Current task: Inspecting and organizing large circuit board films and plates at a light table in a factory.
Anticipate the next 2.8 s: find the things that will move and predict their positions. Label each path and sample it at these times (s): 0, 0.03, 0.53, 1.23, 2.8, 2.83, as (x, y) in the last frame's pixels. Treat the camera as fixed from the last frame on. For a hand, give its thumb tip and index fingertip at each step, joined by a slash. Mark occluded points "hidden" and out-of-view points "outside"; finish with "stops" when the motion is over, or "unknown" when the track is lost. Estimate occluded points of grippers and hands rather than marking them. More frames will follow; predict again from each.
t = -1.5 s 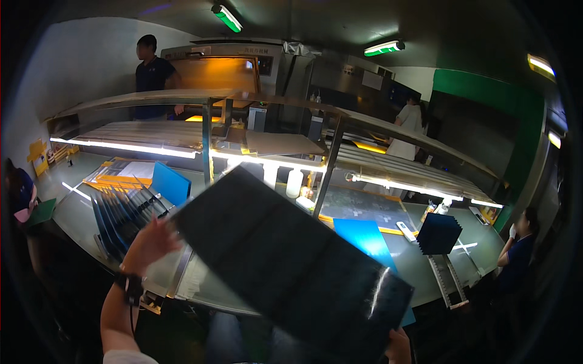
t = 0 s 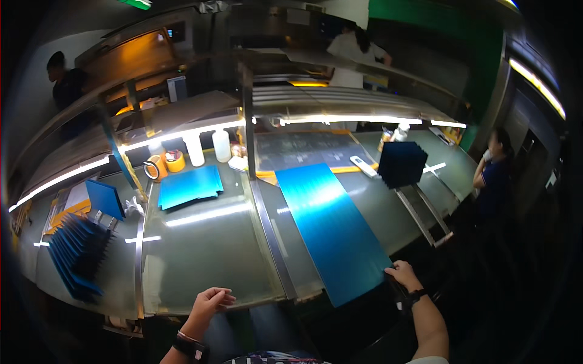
large blue circuit board plate: (330, 227) (332, 230) (330, 276) (443, 327) (377, 323) (378, 322)
left hand: (224, 291)/(230, 291) (225, 292)/(231, 292) (214, 297)/(219, 298) (227, 311)/(221, 280) (215, 311)/(218, 279) (215, 311)/(217, 279)
right hand: (388, 267)/(394, 267) (384, 271)/(389, 272) (350, 311)/(346, 306) (409, 351)/(407, 357) (354, 339)/(354, 342) (354, 339)/(354, 342)

